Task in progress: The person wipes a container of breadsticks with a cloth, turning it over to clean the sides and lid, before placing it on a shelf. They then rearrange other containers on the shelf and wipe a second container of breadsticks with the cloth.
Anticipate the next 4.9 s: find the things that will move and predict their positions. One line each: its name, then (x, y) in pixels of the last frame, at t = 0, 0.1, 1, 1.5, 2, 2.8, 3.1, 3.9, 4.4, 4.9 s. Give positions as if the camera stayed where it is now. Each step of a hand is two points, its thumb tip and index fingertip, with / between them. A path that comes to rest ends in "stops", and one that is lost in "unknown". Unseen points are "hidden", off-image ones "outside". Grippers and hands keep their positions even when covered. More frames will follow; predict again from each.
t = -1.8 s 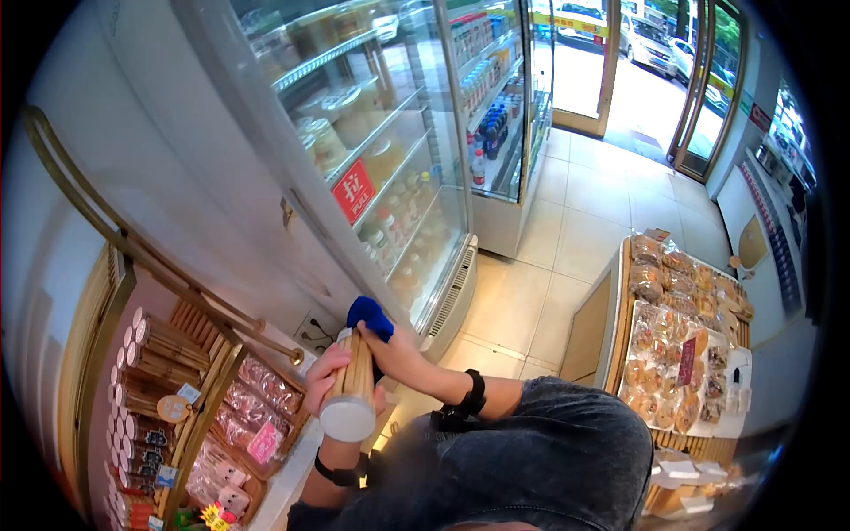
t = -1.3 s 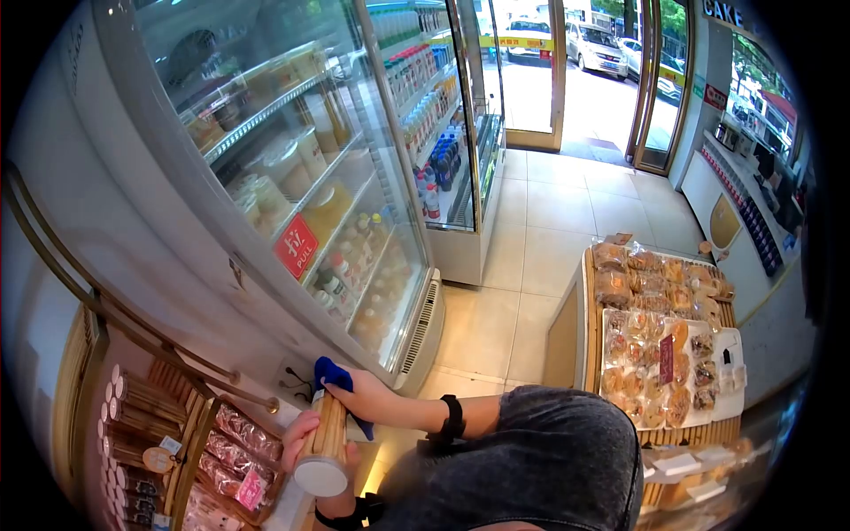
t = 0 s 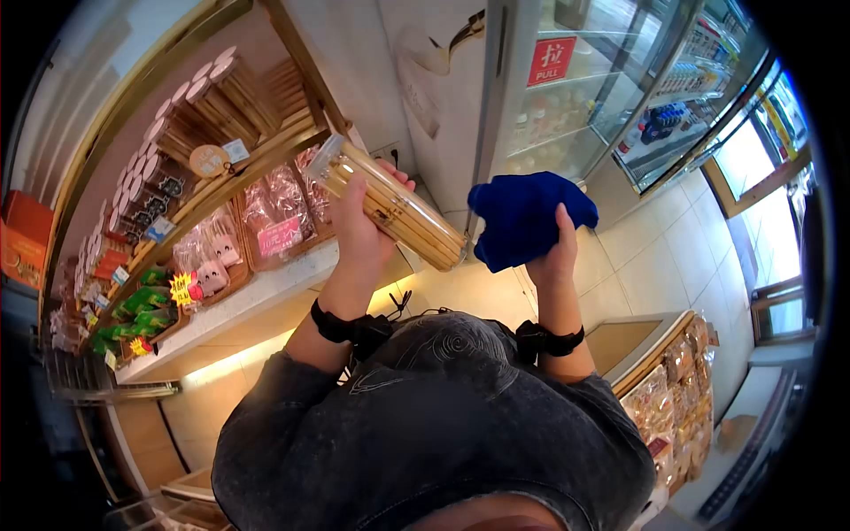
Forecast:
clear breadstick container with white lid: (390, 204) (395, 209) (434, 218) (440, 224) (416, 221) (295, 211) (308, 232) (298, 215) (303, 201) (280, 205)
blue cloth: (527, 218) (527, 217) (445, 224) (473, 242) (446, 297) (339, 240) (345, 293) (325, 288) (332, 278) (313, 236)
left hand: (352, 170)/(378, 163) (343, 172)/(385, 165) (380, 191)/(429, 161) (395, 178)/(440, 158) (345, 176)/(390, 160) (262, 183)/(265, 180) (258, 191)/(280, 185) (245, 163)/(281, 159) (247, 164)/(283, 139) (258, 173)/(260, 168)
right hand: (565, 200)/(529, 182) (577, 246)/(520, 192) (446, 203)/(450, 176) (461, 214)/(446, 188) (461, 251)/(434, 233) (331, 254)/(334, 202) (335, 240)/(333, 229) (342, 231)/(323, 221) (330, 226)/(325, 205) (296, 241)/(303, 214)

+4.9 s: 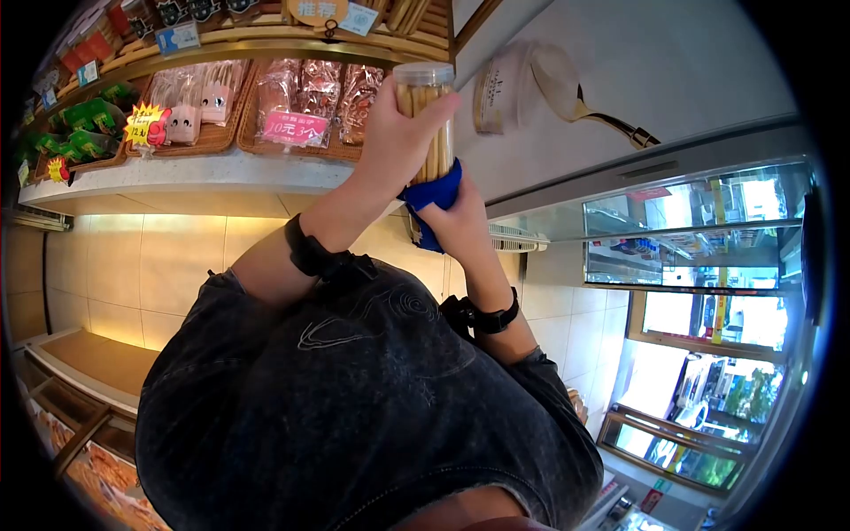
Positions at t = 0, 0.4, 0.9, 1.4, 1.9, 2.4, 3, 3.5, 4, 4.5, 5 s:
clear breadstick container with white lid: (428, 141) (413, 144) (397, 158) (398, 129) (410, 131) (416, 145) (406, 146) (401, 133) (405, 144) (404, 143) (396, 142)
blue cloth: (433, 198) (416, 250) (401, 258) (447, 205) (432, 202) (431, 254) (411, 276) (418, 240) (434, 251) (445, 227) (436, 235)
left hand: (450, 96)/(434, 83) (424, 81)/(424, 84) (375, 73)/(405, 90) (349, 61)/(382, 71) (383, 72)/(414, 75) (380, 72)/(428, 72) (342, 60)/(433, 60) (385, 95)/(432, 106) (351, 69)/(416, 84) (358, 76)/(405, 93) (345, 70)/(396, 88)
right hand: (413, 190)/(429, 163) (404, 190)/(410, 164) (435, 170)/(392, 171) (412, 195)/(461, 151) (418, 193)/(443, 159) (436, 204)/(430, 173) (442, 236)/(409, 189) (436, 173)/(419, 165) (470, 191)/(439, 178) (431, 220)/(460, 165) (443, 216)/(455, 159)

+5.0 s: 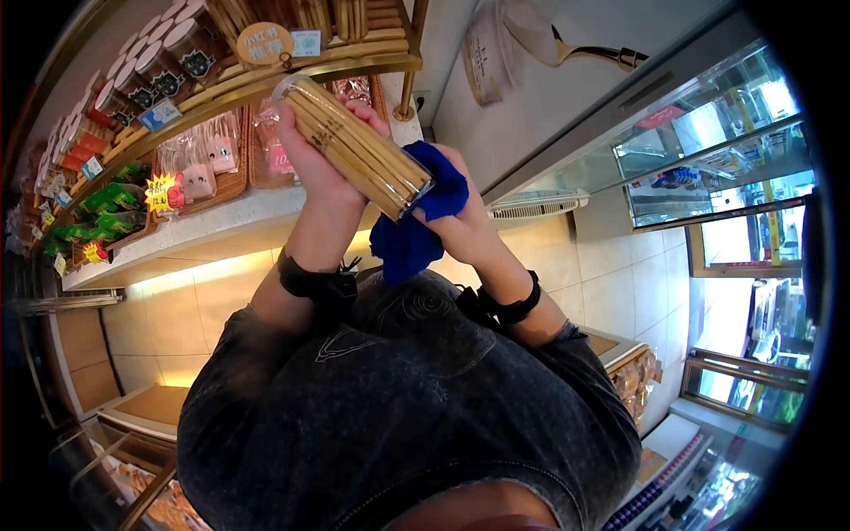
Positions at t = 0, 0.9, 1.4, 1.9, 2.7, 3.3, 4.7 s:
clear breadstick container with white lid: (353, 147) (339, 146) (322, 159) (343, 135) (420, 162) (413, 168) (318, 189)
blue cloth: (417, 223) (421, 199) (396, 233) (415, 182) (436, 184) (414, 174) (337, 153)
left hand: (290, 101)/(339, 98) (265, 106)/(325, 93) (239, 178)/(321, 105) (302, 110)/(352, 102) (397, 130)/(426, 118) (387, 128)/(423, 119) (321, 108)/(371, 126)
right hand: (418, 203)/(414, 144) (397, 198)/(412, 141) (389, 208)/(382, 156) (393, 185)/(411, 142) (419, 132)/(445, 88) (412, 118)/(430, 83) (315, 228)/(304, 179)

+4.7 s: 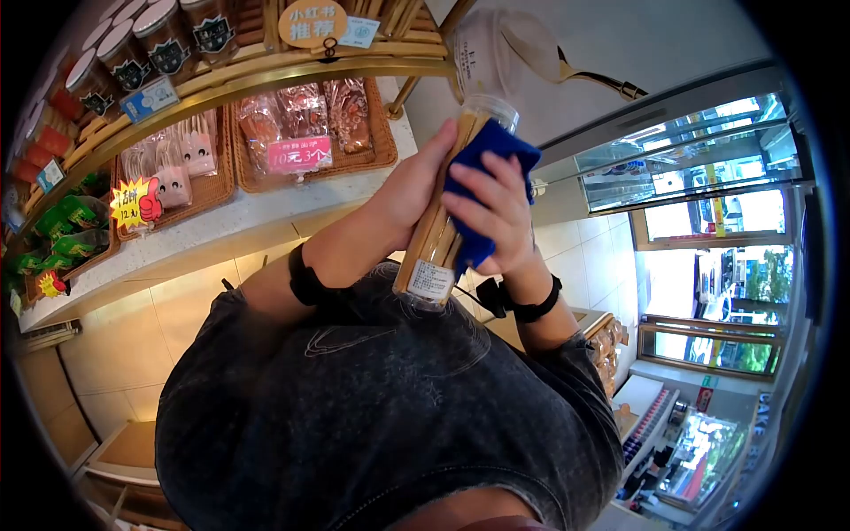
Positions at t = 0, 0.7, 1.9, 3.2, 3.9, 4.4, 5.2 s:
clear breadstick container with white lid: (452, 203) (391, 204) (483, 182) (510, 190) (520, 177) (535, 173) (552, 149)
blue cloth: (489, 173) (434, 144) (525, 145) (552, 160) (545, 180) (543, 173) (542, 173)
left hand: (453, 119)/(496, 146) (382, 116)/(431, 125) (481, 135)/(498, 131) (498, 139)/(515, 146) (503, 137)/(525, 140) (542, 175)/(534, 141) (507, 140)/(522, 157)
right hand: (457, 243)/(444, 192) (413, 209)/(400, 142) (504, 188)/(505, 136) (530, 191)/(532, 142) (531, 173)/(582, 116) (567, 125)/(551, 96) (548, 149)/(551, 134)

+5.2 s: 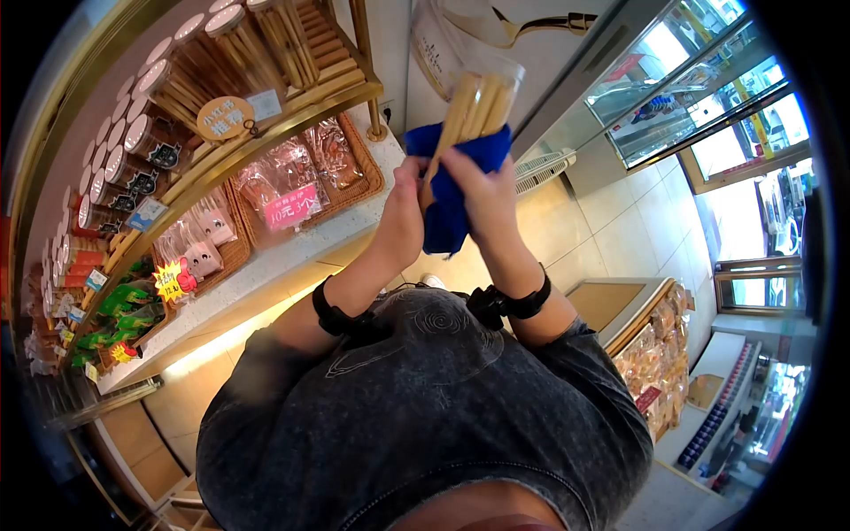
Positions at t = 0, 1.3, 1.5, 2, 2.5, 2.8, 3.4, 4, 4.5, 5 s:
clear breadstick container with white lid: (462, 143) (467, 161) (444, 167) (472, 212) (455, 220) (445, 232) (443, 225) (393, 200) (380, 206) (402, 204)
blue cloth: (452, 179) (479, 234) (473, 238) (457, 250) (543, 183) (479, 239) (513, 201) (460, 195) (475, 199) (467, 187)
left hand: (396, 161)/(444, 162) (389, 114)/(404, 113) (464, 193)/(473, 133) (479, 237)/(481, 177) (457, 241)/(450, 185) (462, 253)/(460, 204) (445, 256)/(457, 195) (419, 220)/(414, 155) (393, 207)/(405, 160) (410, 213)/(428, 169)
right hand: (442, 151)/(455, 127) (463, 208)/(449, 152) (455, 214)/(437, 162) (464, 158)/(444, 170) (625, 206)/(551, 153) (456, 284)/(449, 214) (562, 175)/(491, 129) (480, 174)/(468, 167) (482, 174)/(480, 175) (489, 158)/(484, 159)

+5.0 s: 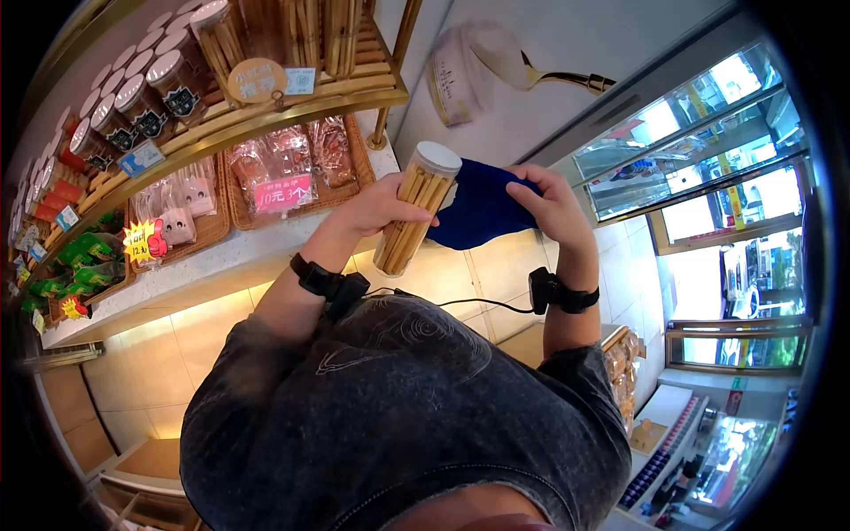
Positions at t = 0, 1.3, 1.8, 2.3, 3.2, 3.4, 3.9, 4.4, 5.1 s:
clear breadstick container with white lid: (417, 207) (419, 182) (429, 207) (453, 265) (451, 272) (457, 289) (484, 287) (495, 247) (499, 258)
blue cloth: (482, 203) (487, 188) (524, 192) (482, 256) (502, 254) (500, 266) (532, 262) (535, 253) (536, 266)
left hand: (427, 216)/(444, 181) (436, 184)/(448, 152) (439, 231)/(452, 193) (445, 296)/(473, 265) (452, 302)/(468, 251) (472, 309)/(491, 265) (492, 289)/(481, 239) (490, 273)/(470, 226) (476, 282)/(479, 243)
right hand: (509, 182)/(502, 182) (521, 187)/(521, 181) (566, 183)/(551, 175) (487, 271)/(479, 232) (502, 287)/(490, 219) (487, 292)/(493, 243) (527, 253)/(529, 233) (539, 216)/(536, 205) (534, 222)/(529, 223)

